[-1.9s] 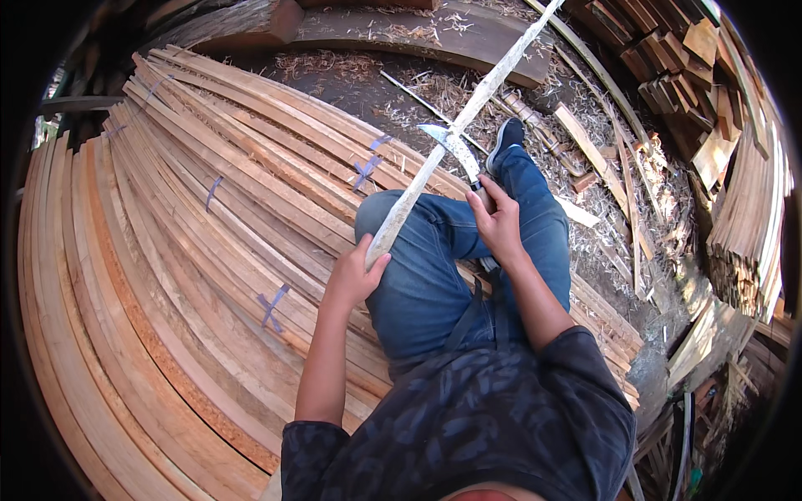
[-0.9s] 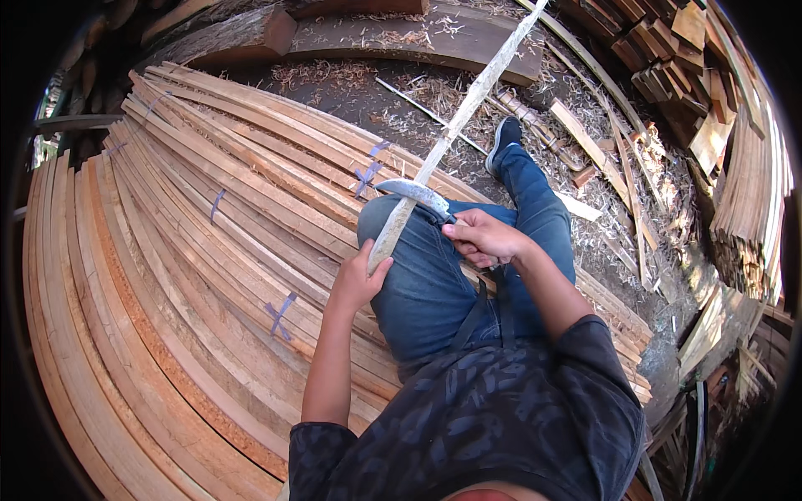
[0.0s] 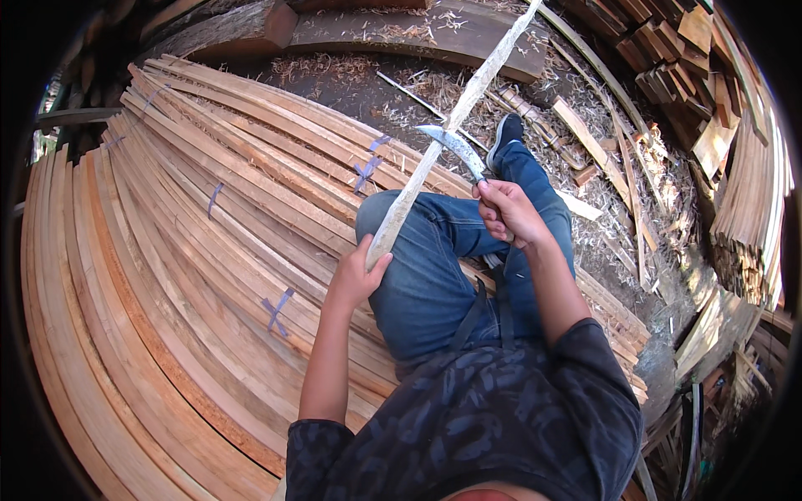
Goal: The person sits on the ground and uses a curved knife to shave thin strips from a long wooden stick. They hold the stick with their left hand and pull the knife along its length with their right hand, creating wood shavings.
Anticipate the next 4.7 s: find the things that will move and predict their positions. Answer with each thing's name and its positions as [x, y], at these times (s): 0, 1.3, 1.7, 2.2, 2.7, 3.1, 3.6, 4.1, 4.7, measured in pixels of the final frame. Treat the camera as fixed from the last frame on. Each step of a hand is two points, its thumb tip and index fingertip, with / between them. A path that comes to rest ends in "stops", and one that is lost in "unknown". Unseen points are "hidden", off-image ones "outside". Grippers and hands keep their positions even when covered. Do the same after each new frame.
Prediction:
long pale wooden stick: [447, 130] [444, 134] [452, 161] [452, 159] [454, 156] [448, 159] [440, 166] [446, 147] [440, 160]
curved knife: [466, 154] [446, 213] [450, 205] [439, 226] [470, 170] [451, 204] [445, 195] [466, 157] [437, 205]
left hand: [390, 254]/[375, 240] [394, 262]/[380, 262] [383, 289]/[369, 285] [388, 279]/[379, 280] [386, 274]/[379, 279] [385, 271]/[380, 279] [387, 271]/[379, 277] [383, 267]/[378, 278] [394, 270]/[379, 276]
right hand: [469, 195]/[476, 210] [459, 251]/[459, 227] [460, 236]/[465, 216] [455, 245]/[463, 236] [482, 190]/[502, 196] [462, 212]/[489, 214] [455, 209]/[483, 214] [476, 177]/[499, 191] [447, 217]/[477, 220]

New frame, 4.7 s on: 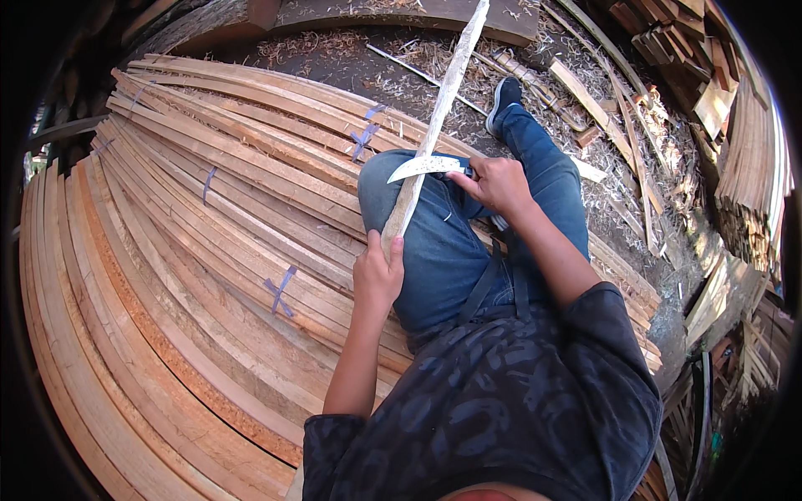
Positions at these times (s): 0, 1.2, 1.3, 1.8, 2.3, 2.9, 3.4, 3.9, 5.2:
long pale wooden stick: [439, 118] [446, 104] [445, 103] [449, 105] [447, 108] [441, 109] [446, 109] [441, 105] [427, 104]
curved knife: [439, 164] [462, 110] [459, 111] [456, 120] [443, 164] [445, 158] [436, 155] [450, 115] [439, 150]
left hand: [399, 234]/[383, 244] [384, 227]/[389, 241] [381, 227]/[388, 243] [377, 229]/[386, 249] [376, 228]/[383, 250] [382, 231]/[380, 248] [377, 228]/[383, 250] [383, 226]/[385, 249] [399, 228]/[389, 241]
right hand: [451, 175]/[482, 178] [466, 125]/[502, 137] [467, 127]/[501, 140] [466, 154]/[483, 169] [458, 181]/[471, 188] [446, 181]/[466, 177] [443, 168]/[471, 177] [450, 126]/[481, 134] [437, 160]/[476, 172]

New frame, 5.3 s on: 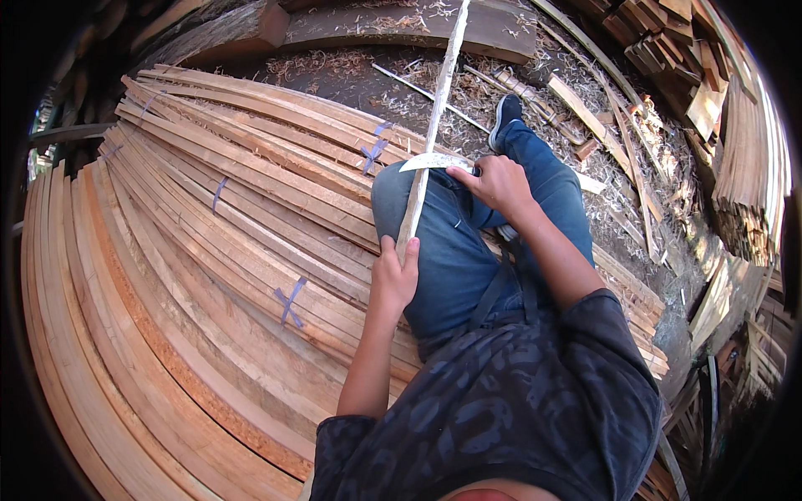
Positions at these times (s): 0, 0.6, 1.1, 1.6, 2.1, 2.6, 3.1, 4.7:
long pale wooden stick: [435, 119] [440, 114] [440, 117] [446, 117] [455, 117] [458, 118] [449, 125] [452, 122]
curved knife: [449, 162] [460, 119] [445, 151] [452, 188] [455, 170] [475, 118] [465, 145] [464, 139]
right hand: [450, 171]/[488, 181] [460, 128]/[498, 137] [454, 147]/[487, 155] [452, 195]/[473, 206] [454, 183]/[487, 192] [477, 130]/[510, 149] [468, 147]/[503, 161] [464, 149]/[498, 160]

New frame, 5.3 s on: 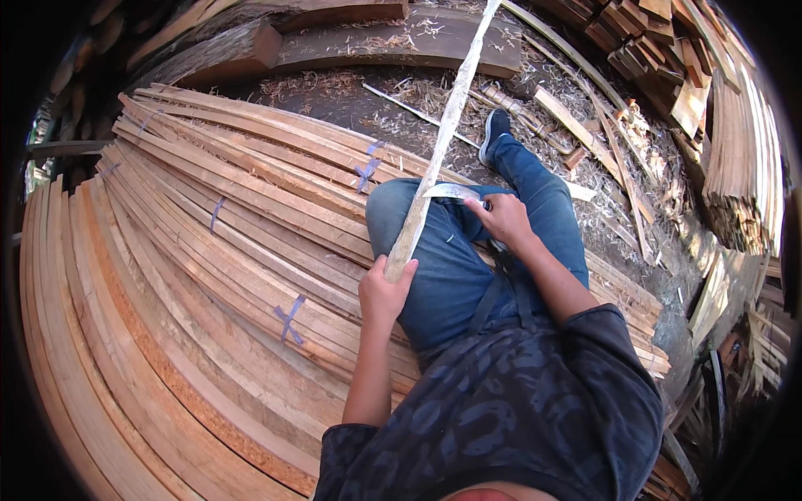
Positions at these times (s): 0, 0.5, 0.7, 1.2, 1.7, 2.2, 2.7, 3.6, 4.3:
long pale wooden stick: [445, 135] [451, 153] [437, 150] [429, 148] [426, 145] [429, 151] [431, 146] [440, 135] [435, 147]
curved knife: [465, 193] [438, 216] [437, 217] [435, 217] [451, 152] [473, 197] [504, 109] [506, 98] [460, 133]
left hand: [414, 261]/[396, 268] [404, 278]/[403, 290] [410, 280]/[406, 288] [414, 277]/[405, 284] [416, 273]/[409, 283] [415, 276]/[408, 284] [413, 273]/[408, 280] [415, 274]/[408, 285] [421, 289]/[408, 291]
right hand: [464, 200]/[487, 210] [439, 226]/[464, 228] [438, 227]/[466, 231] [435, 227]/[474, 225] [462, 158]/[492, 171] [473, 202]/[499, 216] [508, 118]/[532, 142] [505, 103]/[524, 129] [460, 141]/[491, 153]

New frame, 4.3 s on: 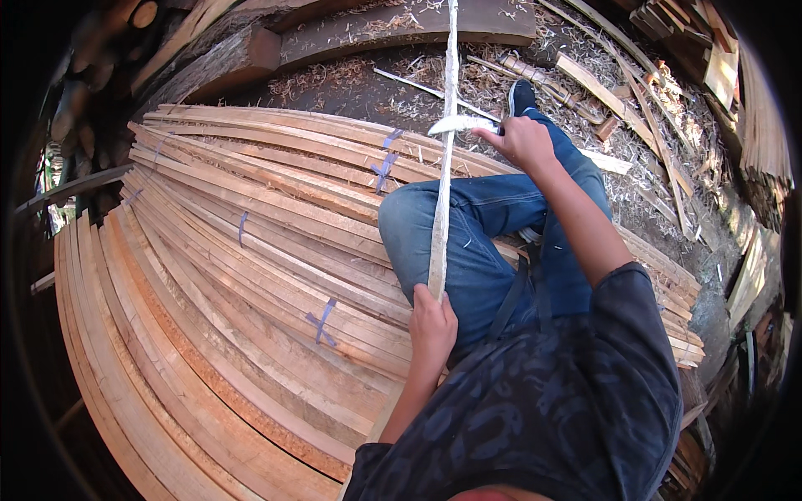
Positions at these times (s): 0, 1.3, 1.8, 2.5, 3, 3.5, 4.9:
long pale wooden stick: [447, 143] [451, 139] [443, 145] [445, 139] [447, 132] [430, 135] [430, 190]
curved knife: [474, 123] [504, 140] [465, 132] [456, 163] [491, 90] [456, 121] [461, 228]
left hand: [444, 295]/[431, 297] [453, 287]/[433, 294] [455, 281]/[434, 292] [431, 283]/[425, 293] [428, 276]/[426, 291] [422, 276]/[426, 291] [435, 300]/[450, 282]
right hand: [474, 133]/[512, 140] [507, 148]/[539, 167] [464, 142]/[507, 137] [458, 171]/[496, 170] [492, 98]/[524, 121] [460, 115]/[498, 129] [461, 246]/[478, 246]

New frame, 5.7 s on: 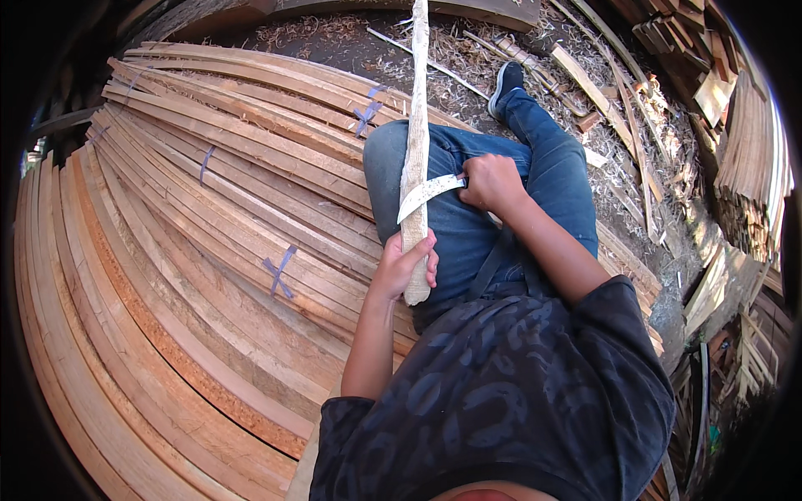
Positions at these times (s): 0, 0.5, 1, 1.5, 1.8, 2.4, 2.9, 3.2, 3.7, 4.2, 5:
long pale wooden stick: [419, 132] [423, 132] [409, 135] [401, 131] [400, 134] [398, 135] [400, 134] [399, 132] [392, 125] [391, 117] [399, 116]
curved knife: [440, 185] [521, 73] [451, 164] [414, 179] [420, 180] [523, 77] [424, 164] [429, 130] [422, 153] [425, 174] [434, 151]
left hand: [432, 237]/[433, 240] [431, 244]/[434, 245] [389, 222]/[410, 237] [378, 229]/[403, 229] [412, 257]/[414, 230] [416, 257]/[419, 229] [420, 239]/[420, 221] [415, 240]/[416, 219] [418, 236]/[419, 213] [429, 235]/[422, 218] [414, 223]/[395, 225]
right hand: [467, 185]/[475, 180] [537, 93]/[549, 99] [463, 172]/[470, 169] [447, 181]/[455, 179] [455, 185]/[466, 180] [530, 95]/[543, 99] [454, 163]/[456, 157] [457, 138]/[470, 135] [449, 154]/[448, 149] [453, 193]/[459, 183] [451, 167]/[475, 169]

